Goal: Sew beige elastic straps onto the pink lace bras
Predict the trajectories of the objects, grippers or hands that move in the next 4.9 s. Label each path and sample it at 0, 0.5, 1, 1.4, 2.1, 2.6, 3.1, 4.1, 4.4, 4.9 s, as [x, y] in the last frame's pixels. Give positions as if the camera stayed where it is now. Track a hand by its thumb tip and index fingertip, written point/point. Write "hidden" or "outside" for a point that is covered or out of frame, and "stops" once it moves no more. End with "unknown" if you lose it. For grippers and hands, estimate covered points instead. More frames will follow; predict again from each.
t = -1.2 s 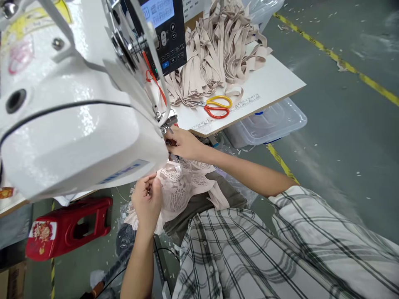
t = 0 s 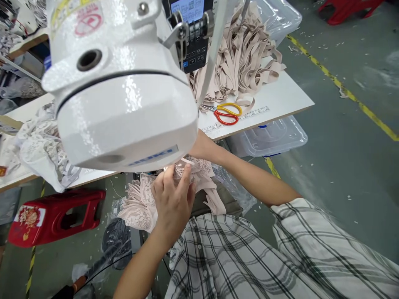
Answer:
pink lace bra with beige straps: [196, 176] [197, 178] [198, 177] [198, 177] [198, 177] [199, 175] [192, 178] [191, 181] [190, 190] [189, 199]
left hand: [192, 183]/[188, 166] [192, 183]/[186, 166] [192, 181]/[186, 164] [192, 180]/[186, 163] [191, 181]/[185, 164] [193, 185]/[185, 167] [174, 184]/[163, 171] [160, 177]/[155, 167] [180, 176]/[164, 171] [165, 196]/[165, 210]
right hand: [177, 142]/[174, 140] [176, 142]/[173, 141] [177, 142]/[174, 139] [176, 142]/[175, 140] [176, 141]/[175, 140] [179, 140]/[176, 140] [175, 142]/[174, 141] [174, 147]/[171, 146] [183, 156]/[183, 159] [197, 229]/[193, 236]

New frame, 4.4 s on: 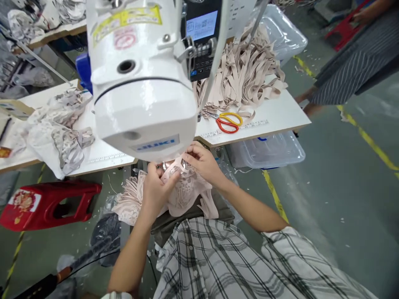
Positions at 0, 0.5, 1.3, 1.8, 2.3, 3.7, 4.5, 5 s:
pink lace bra with beige straps: [186, 187] [183, 195] [190, 221] [188, 213] [187, 212] [266, 179] stops
left hand: [177, 173]/[163, 167] [162, 190]/[160, 203] [189, 208]/[193, 207] [176, 193]/[174, 206] [177, 189]/[174, 204] [276, 149]/[275, 140] [269, 152]/[268, 140] [269, 152]/[267, 141]
right hand: [182, 155]/[182, 157] [187, 222]/[183, 228] [188, 193]/[181, 194] [184, 204]/[183, 202] [183, 203]/[182, 203] [276, 138]/[267, 134] [275, 126]/[263, 137] [273, 127]/[260, 136]

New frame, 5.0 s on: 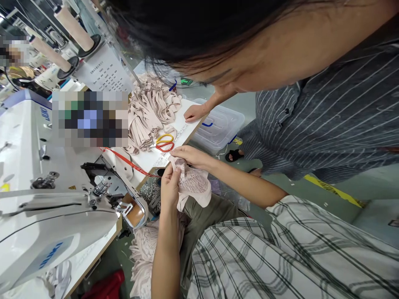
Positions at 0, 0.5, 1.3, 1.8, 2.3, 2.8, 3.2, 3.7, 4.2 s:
pink lace bra with beige straps: [193, 184] [192, 186] [189, 188] [186, 196] [183, 208] [182, 218] [172, 234] [164, 235] [168, 232]
left hand: [180, 167]/[179, 157] [180, 168]/[178, 159] [176, 172]/[176, 164] [171, 180]/[174, 185] [174, 195]/[176, 204] [171, 248]/[176, 251] [145, 259]/[144, 255] [162, 250]/[160, 236] [162, 243]/[165, 247]
right hand: [168, 154]/[172, 159] [168, 155]/[172, 160] [169, 159]/[171, 163] [173, 179]/[178, 181] [173, 189]/[175, 187] unknown

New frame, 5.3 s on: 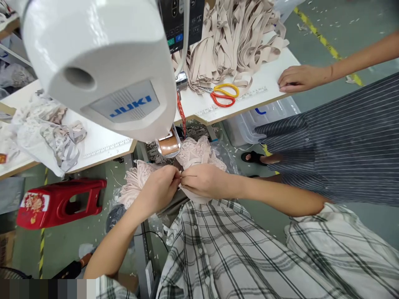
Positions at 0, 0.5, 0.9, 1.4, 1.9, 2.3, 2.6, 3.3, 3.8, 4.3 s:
pink lace bra with beige straps: [198, 166] [205, 164] [206, 148] [190, 169] [191, 169] [191, 170] [188, 173] [179, 165] [175, 160] [185, 156]
left hand: [176, 181]/[176, 184] [177, 171]/[180, 175] unknown
right hand: [185, 188]/[186, 189] [184, 181]/[178, 182] [180, 169]/[179, 171] [186, 163]/[185, 166] [188, 169]/[186, 174] [185, 172]/[183, 172] [176, 158]/[177, 160] [170, 149]/[166, 145] [176, 156]/[174, 139] [177, 138]/[167, 134]

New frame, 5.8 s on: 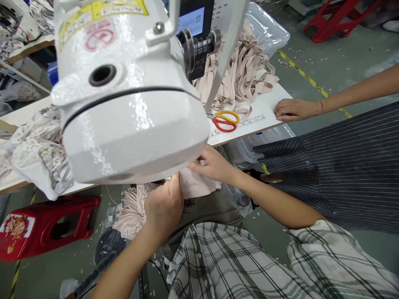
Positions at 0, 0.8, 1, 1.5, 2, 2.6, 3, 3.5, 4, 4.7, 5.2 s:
pink lace bra with beige straps: [196, 183] [202, 220] [167, 231] [186, 200] [192, 202] [209, 199] [208, 201] [192, 202] [192, 203] [189, 204] [188, 202]
red and yellow handled scissors: [222, 120] [222, 120] [222, 120] [222, 120] [222, 120] [222, 117] [245, 134] [213, 207] [202, 208] [200, 218] [198, 214]
left hand: [173, 185]/[174, 172] [174, 210]/[179, 206] [142, 211]/[148, 214] [163, 197]/[167, 200] [171, 199]/[176, 201] [185, 199]/[185, 208] [179, 198]/[178, 196] [176, 194]/[180, 196] [179, 199]/[185, 201] [175, 198]/[177, 203] [172, 198]/[174, 204]
right hand: [185, 164]/[180, 156] [189, 232]/[198, 235] [158, 232]/[152, 224] [168, 207]/[168, 206] [176, 200]/[171, 194] [227, 116]/[225, 110] [241, 141]/[241, 128] [216, 210]/[210, 197] [204, 211]/[199, 198] [202, 221]/[197, 203] [201, 212]/[193, 200]

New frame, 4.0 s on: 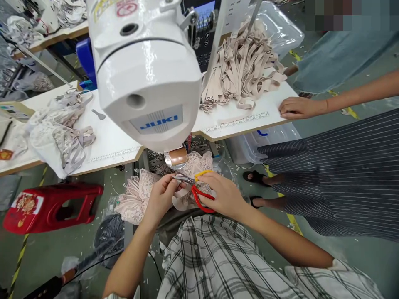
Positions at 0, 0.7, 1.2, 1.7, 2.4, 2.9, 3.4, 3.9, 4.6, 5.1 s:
pink lace bra with beige straps: [190, 183] [187, 184] [186, 183] [191, 185] [198, 187] [200, 173] [200, 169] stops
red and yellow handled scissors: [198, 186] [196, 192] [194, 190] [225, 139] [221, 109] stops
left hand: [178, 178]/[183, 181] [175, 177]/[176, 183] [172, 177]/[173, 184] [162, 179]/[165, 175] [193, 182]/[189, 192] [178, 170]/[178, 162] [174, 163]/[175, 156] [174, 163]/[175, 156] [175, 164]/[176, 155] [172, 165]/[174, 158]
right hand: [200, 193]/[197, 181] [198, 201]/[195, 185] [198, 195]/[191, 184] [224, 144]/[225, 135] [204, 186]/[187, 180] [183, 142]/[187, 143] [179, 135]/[182, 137] [180, 135]/[179, 135] [179, 134]/[178, 133] [180, 135]/[181, 138]

